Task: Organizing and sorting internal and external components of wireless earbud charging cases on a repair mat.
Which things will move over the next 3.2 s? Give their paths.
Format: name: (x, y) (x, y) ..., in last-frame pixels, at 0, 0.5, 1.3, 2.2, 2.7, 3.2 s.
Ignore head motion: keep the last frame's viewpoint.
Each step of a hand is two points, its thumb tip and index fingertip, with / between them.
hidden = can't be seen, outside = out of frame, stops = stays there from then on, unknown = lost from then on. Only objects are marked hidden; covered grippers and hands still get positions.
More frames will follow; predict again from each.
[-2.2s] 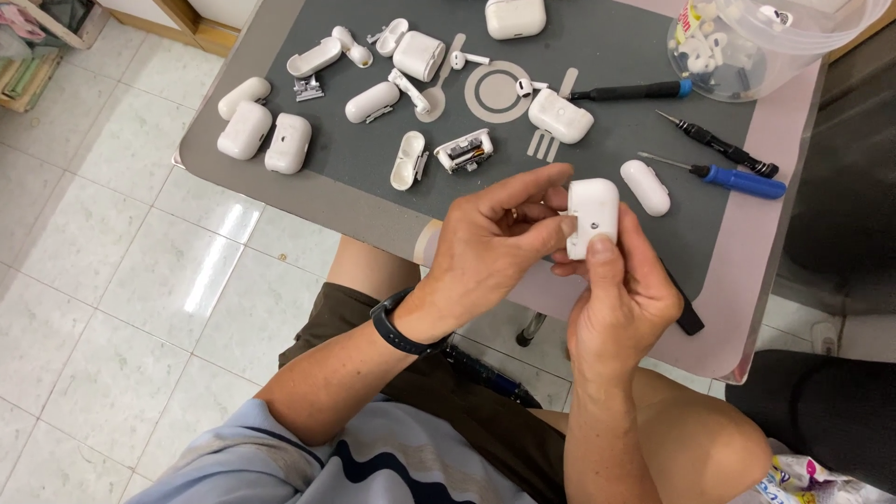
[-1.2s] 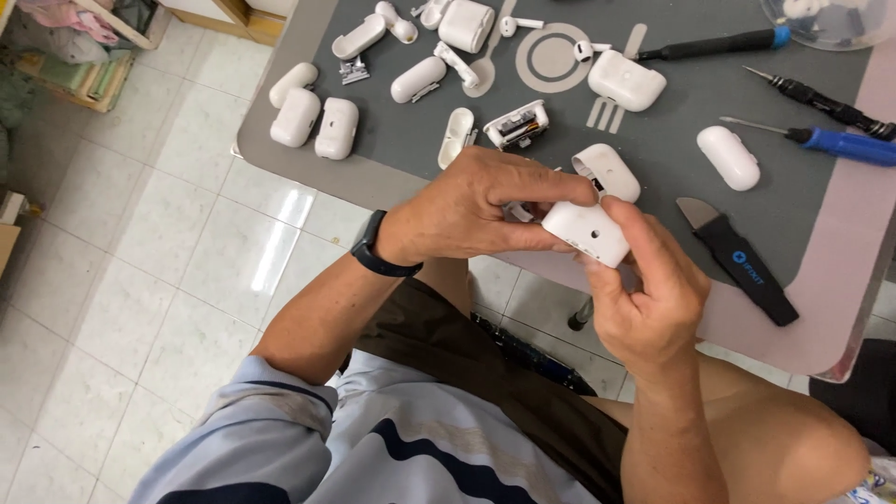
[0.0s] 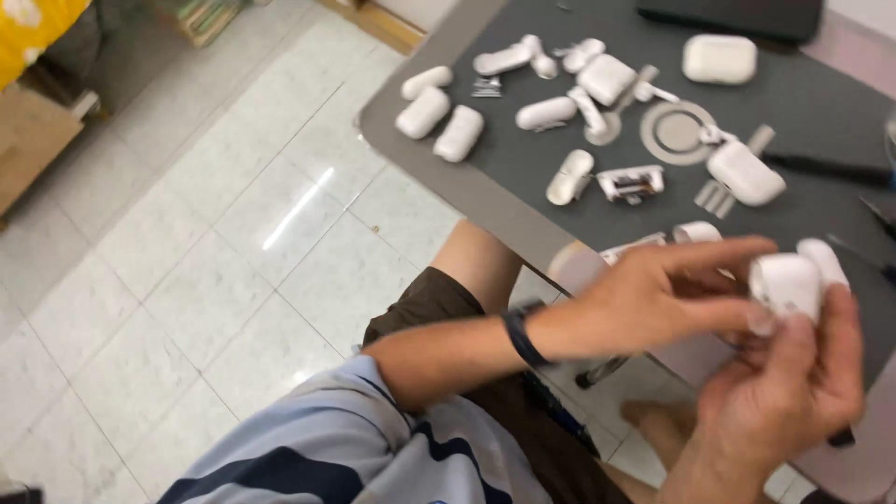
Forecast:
white case shell with round hole: (785, 287) (804, 295) (833, 307) (794, 308) (752, 298) (752, 298)
inner case assembly with copper coil: (633, 249) (633, 249) (633, 249) (647, 266) (731, 278) (726, 282)
left hand: (755, 318)/(773, 248) (749, 309)/(784, 257) (499, 177)/(508, 161) (642, 278)/(636, 260) (712, 295)/(720, 271) (704, 296)/(722, 246)
right hand: (796, 319)/(835, 290) (775, 319)/(795, 290) (833, 333)/(825, 293) (775, 326)/(861, 292) (735, 324)/(805, 285) (737, 324)/(804, 283)

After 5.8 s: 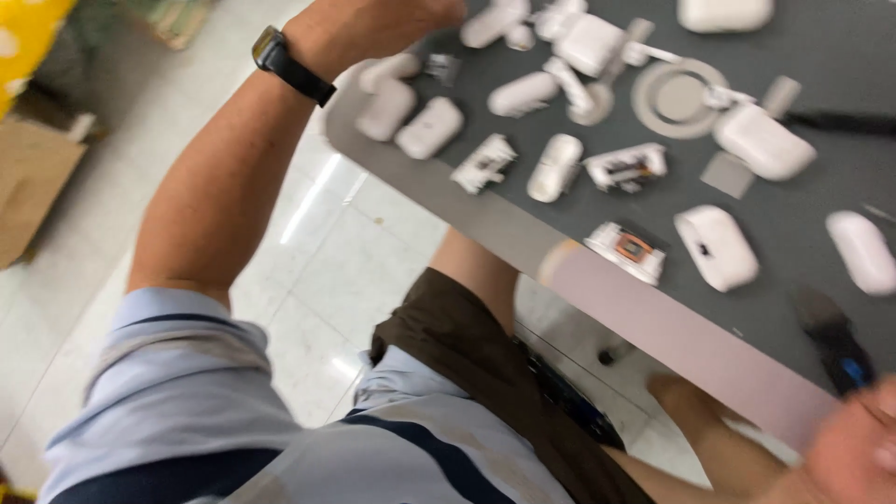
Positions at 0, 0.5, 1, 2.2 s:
white case shell with hinge notch: (717, 246) (717, 246) (717, 246) (817, 130)
plain white case shell: (385, 109) (396, 117) (374, 92) (391, 97)

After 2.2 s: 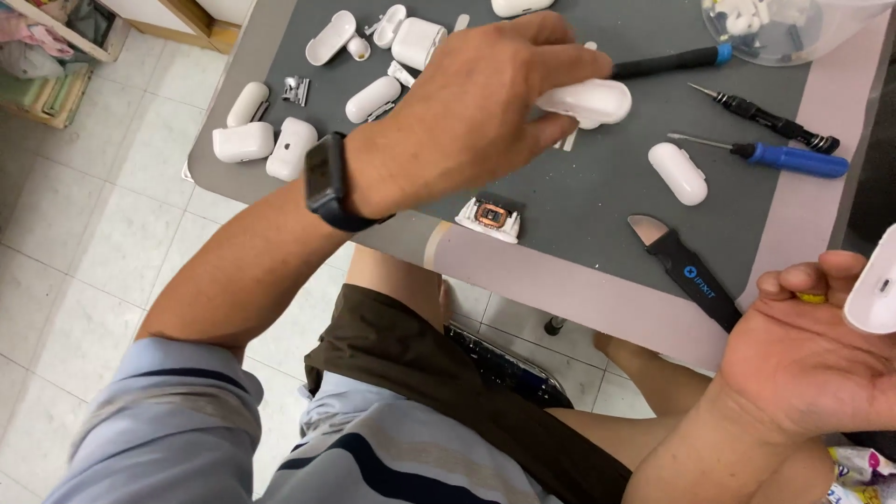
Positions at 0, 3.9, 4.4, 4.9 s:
white case shell with round hole: (876, 287) hidden hidden (697, 262)
white case shell with hinge notch: (585, 102) (588, 196) stops
white hollow case lid: (330, 38) outside (350, 90) (350, 90)
left hand: (565, 128)/(599, 82) outside (295, 60)/(309, 7) (388, 263)/(392, 247)

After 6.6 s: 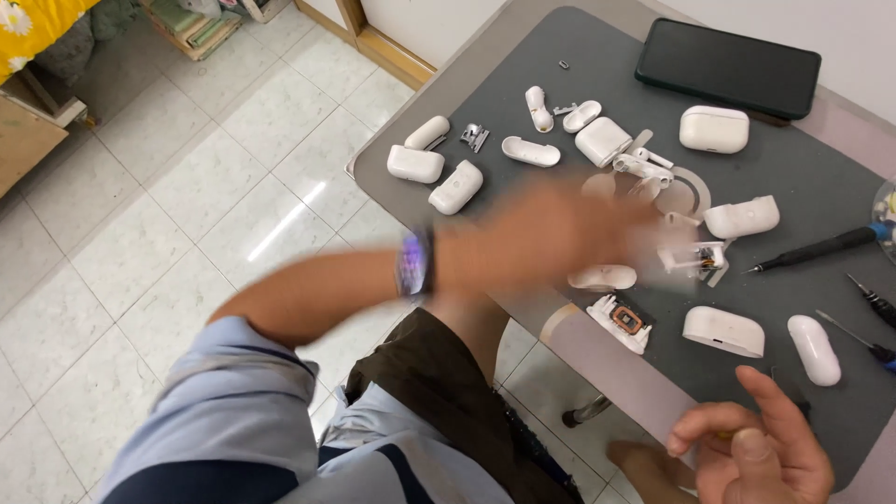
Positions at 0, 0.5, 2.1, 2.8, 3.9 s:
white case shell with round hole: (675, 249) (523, 67) hidden (517, 78) (517, 78)
plain white case shell: (414, 164) (414, 164) hidden (458, 200) (448, 172)
white case shell with button: (455, 188) (455, 188) (802, 391) (809, 401) hidden
white case lid with hinge: (427, 133) (427, 133) hidden (495, 191) (505, 176)
left hand: (611, 251)/(672, 216) (506, 78)/(524, 49) (466, 167)/(448, 127) (489, 202)/(493, 181) (426, 140)/(452, 119)
right hand: (751, 431)/(744, 372) (763, 435)/(752, 384) (801, 410)/(834, 356) (819, 422)/(851, 367) (826, 453)/(825, 451)

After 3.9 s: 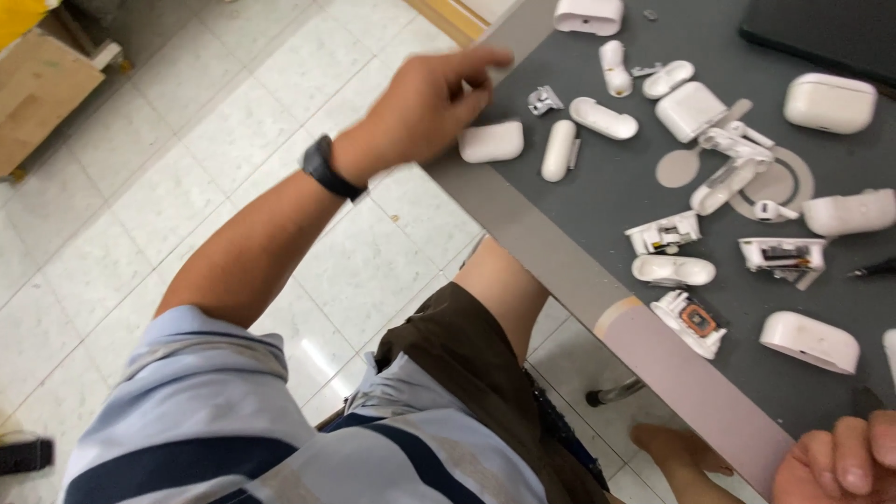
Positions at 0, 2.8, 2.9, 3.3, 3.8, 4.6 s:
white case shell with hinge notch: (809, 342) (838, 344) (838, 346) (859, 326) (855, 319) (813, 304)
left hand: (477, 89)/(508, 64) (794, 378)/(854, 344) (810, 353)/(850, 338) (862, 312)/(852, 333) (827, 287)/(839, 300) (894, 434)/(882, 455)

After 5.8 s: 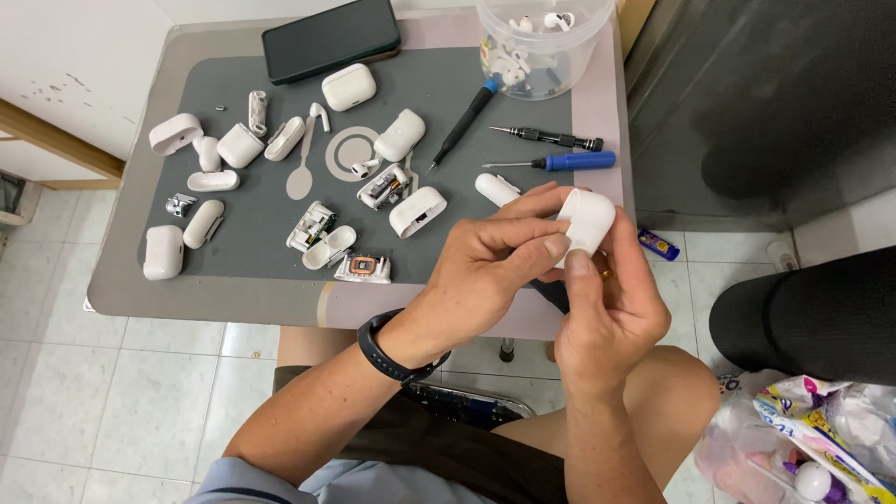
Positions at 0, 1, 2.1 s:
white case shell with button: (584, 224) (526, 259) (518, 251)
left hand: (559, 247)/(581, 232) (492, 257)/(499, 257) (304, 225)/(301, 232)
right hand: (578, 254)/(616, 210) (568, 292)/(546, 232) (551, 270)/(517, 211)

